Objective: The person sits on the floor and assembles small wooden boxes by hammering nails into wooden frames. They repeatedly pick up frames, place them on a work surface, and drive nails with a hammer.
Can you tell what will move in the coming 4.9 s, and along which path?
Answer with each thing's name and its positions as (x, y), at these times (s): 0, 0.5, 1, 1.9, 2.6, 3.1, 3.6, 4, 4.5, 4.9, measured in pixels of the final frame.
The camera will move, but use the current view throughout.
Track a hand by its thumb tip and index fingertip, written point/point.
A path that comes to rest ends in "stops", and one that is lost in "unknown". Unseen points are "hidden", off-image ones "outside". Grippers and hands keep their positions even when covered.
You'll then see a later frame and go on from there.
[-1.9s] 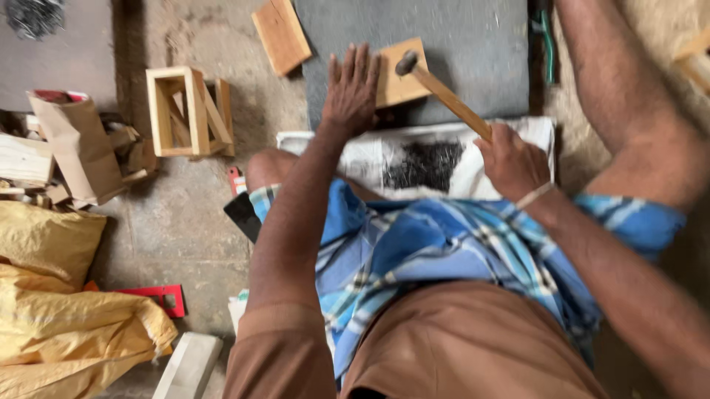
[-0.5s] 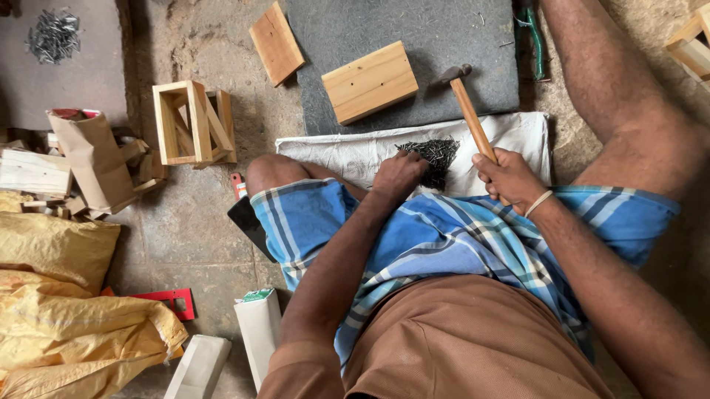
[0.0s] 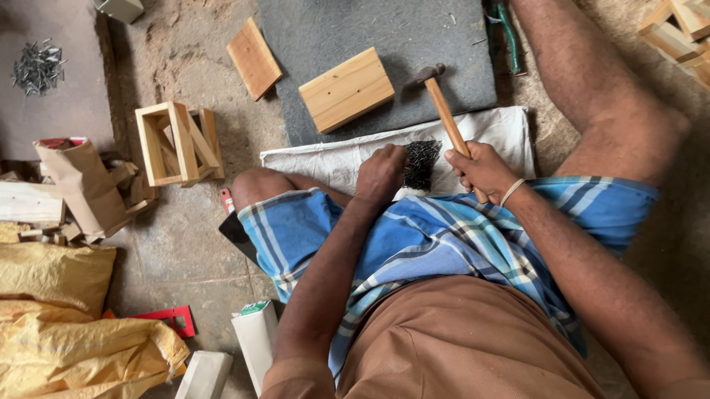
hammer with wooden handle: (447, 119) (446, 114) (410, 113) (429, 98) (458, 120) (484, 144) (477, 139) stops
small wooden box with orange-toned base: (345, 90) (345, 90) (344, 86) (356, 84) (353, 77) (419, 97) hidden hidden hidden hidden
rectangular wooden frame: (166, 143) (166, 143) (166, 143) (166, 143) (166, 143) (166, 143) (166, 143) (166, 143) (238, 87) (366, 97)
left hand: (402, 160)/(403, 158) (360, 99)/(352, 81) (368, 104)/(357, 88) (368, 118)/(338, 69) (349, 99)/(315, 70) (414, 122)/(404, 96) (428, 197)/(424, 162) (360, 159)/(348, 133) (262, 121)/(262, 114) (327, 119)/(319, 99)
right hand: (446, 153)/(451, 163) (455, 147)/(453, 160) (440, 152)/(455, 145) (456, 143)/(470, 135) (463, 156)/(467, 170) (484, 178)/(517, 126) unknown

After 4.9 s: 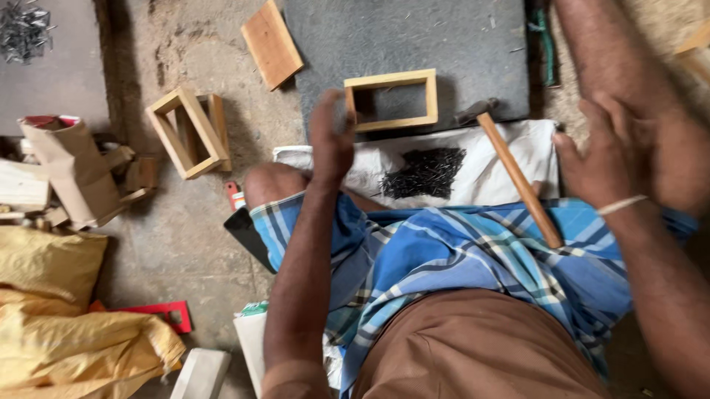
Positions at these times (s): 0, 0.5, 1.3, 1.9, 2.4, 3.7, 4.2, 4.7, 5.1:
hammer with wooden handle: (513, 170) (513, 170) (513, 170) (513, 170) (513, 170) (513, 170) (513, 170) (513, 170) (496, 133)
rectangular wooden frame: (390, 100) (388, 81) (382, 95) (382, 101) (385, 93) (382, 109) (381, 108) (395, 102) (394, 102)
pale wooden panel with two holes: outside outside outside outside outside (380, 86) (380, 87) (390, 85) (387, 86)
left hand: (348, 119)/(341, 98) (341, 112)/(337, 96) (346, 117)/(332, 120) (335, 89)/(306, 78) (347, 81)/(322, 70) (355, 125)/(343, 110) (360, 129)/(345, 94) (362, 124)/(363, 78) (362, 123)/(361, 77)
right hand: (558, 141)/(582, 109) (450, 94)/(456, 65) (439, 121)/(439, 99) outside (469, 11)/outside (424, 113)/(421, 94) (416, 117)/(413, 99) (414, 114)/(410, 101) (457, 151)/(472, 121)

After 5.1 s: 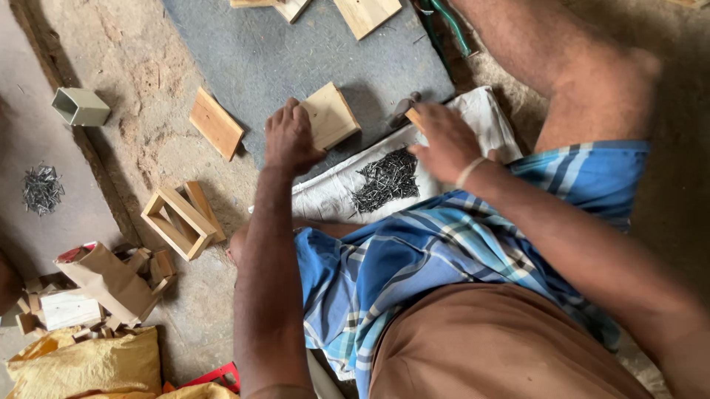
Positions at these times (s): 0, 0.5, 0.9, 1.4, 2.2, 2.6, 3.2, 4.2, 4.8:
hammer with wooden handle: (422, 124) (394, 136) (393, 136) (415, 123) (421, 124) (420, 125) (403, 104) (502, 68) (414, 108)
rectangular wooden frame: (328, 131) (327, 131) (323, 132) (327, 133) (310, 142) (310, 142) (310, 142) (306, 136) (310, 128)
pale wooden panel with two holes: (321, 117) (316, 115) (314, 117) (321, 118) (304, 127) (304, 127) (304, 127) (303, 127) (307, 120)
left hand: (321, 154)/(303, 116) (311, 152)/(297, 114) (310, 152)/(298, 116) (327, 150)/(306, 104) (407, 175)/(405, 169) (315, 118)/(320, 112) (351, 94)/(338, 75) (380, 106)/(308, 68) (330, 147)/(288, 109)
right hand: (410, 147)/(412, 114) (377, 136)/(384, 116) (379, 138)/(386, 115) (423, 147)/(422, 129) (434, 148)/(438, 149) (431, 149)/(433, 149) (437, 141)/(448, 139) (457, 117)/(460, 104) (448, 143)/(456, 155)

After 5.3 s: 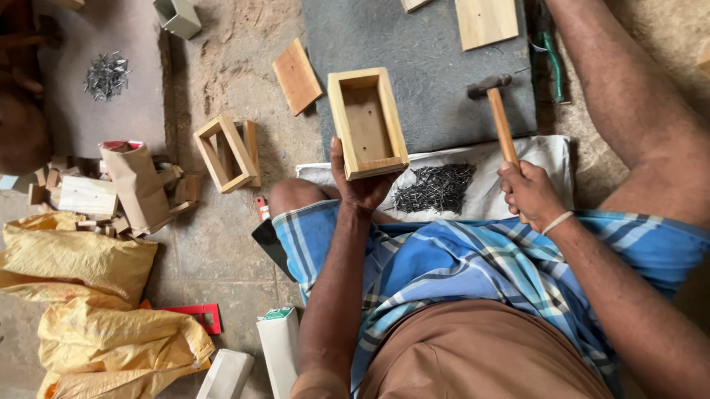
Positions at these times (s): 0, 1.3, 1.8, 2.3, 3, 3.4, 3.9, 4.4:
hammer with wooden handle: (503, 131) (496, 132) (503, 130) (501, 129) (496, 130) (448, 120) (646, 95) (625, 136)
left hand: (329, 144)/(372, 123) (401, 144)/(398, 110) (451, 184)/(453, 177) (434, 167)/(433, 160) (407, 98)/(404, 76) (409, 102)/(401, 81) (410, 138)/(391, 76) (412, 135)/(396, 79)
right hand: (502, 166)/(499, 178) (491, 166)/(492, 175) (496, 165)/(499, 169) (493, 167)/(495, 172) (498, 165)/(501, 180) (477, 163)/(494, 159) (571, 152)/(575, 127) (519, 155)/(512, 162)

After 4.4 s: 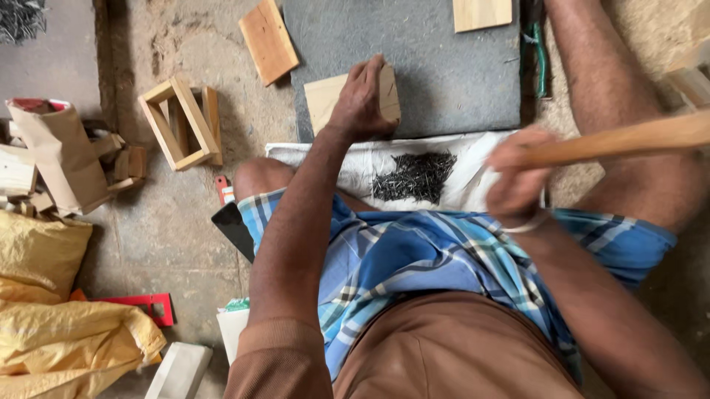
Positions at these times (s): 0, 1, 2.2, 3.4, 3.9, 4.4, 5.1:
hammer with wooden handle: (621, 141) (472, 110) (482, 133) (467, 123) (522, 98) (533, 89) (442, 134)
rectangular wooden frame: (352, 111) (375, 73) (374, 99) (375, 99) (377, 97) (378, 95) (384, 93)
pale wooden panel with two holes: (348, 102) (377, 77) (372, 85) (372, 86) (374, 85) (375, 84) (380, 81)
left hand: (393, 119)/(381, 56) (365, 85)/(350, 61) (399, 147)/(411, 115) (390, 104)/(390, 82) (393, 105)/(393, 87) (397, 106)/(388, 75) (383, 130)/(363, 67)
right hand: (514, 152)/(504, 157) (480, 156)/(484, 173) (476, 172)/(475, 175) (477, 175)/(487, 168) (513, 154)/(530, 141) (532, 171)/(532, 172) (473, 179)/(488, 179)

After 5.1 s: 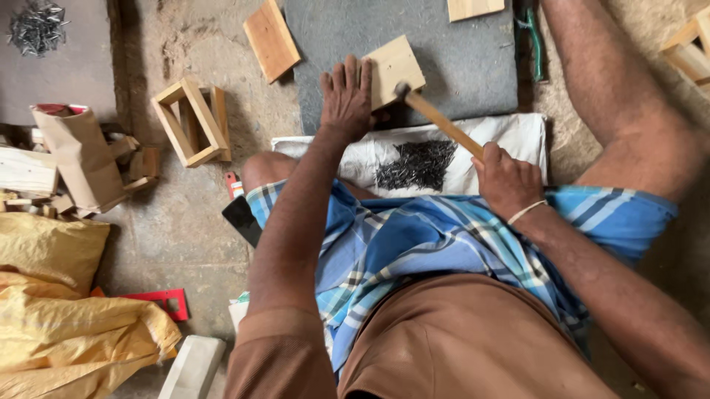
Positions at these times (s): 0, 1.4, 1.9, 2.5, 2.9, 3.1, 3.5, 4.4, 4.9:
hammer with wooden handle: (442, 122) (463, 114) (476, 126) (469, 123) (462, 111) (428, 117) (601, 137) (486, 127) (477, 119)
rectangular wooden frame: (384, 85) (380, 90) (371, 90) (371, 90) (369, 87) (369, 85) (380, 84) (367, 53) (361, 64)
pale wooden panel with two holes: (379, 74) (378, 75) (368, 74) (368, 74) (366, 75) (366, 75) (376, 71) (370, 58) (361, 67)
left hand: (384, 122)/(363, 61) (358, 123)/(347, 93) (424, 170)/(428, 165) (382, 118)/(383, 104) (381, 93)/(380, 72) (383, 94)/(379, 74) (381, 117)/(359, 56) (377, 42)/(365, 44) (351, 77)/(329, 42)
right hand: (474, 164)/(489, 164) (466, 153)/(471, 170) (479, 163)/(481, 174) (475, 157)/(465, 164) (472, 159)/(481, 164) (457, 156)/(472, 151) (512, 160)/(514, 147) (485, 163)/(488, 179) (475, 156)/(480, 171)

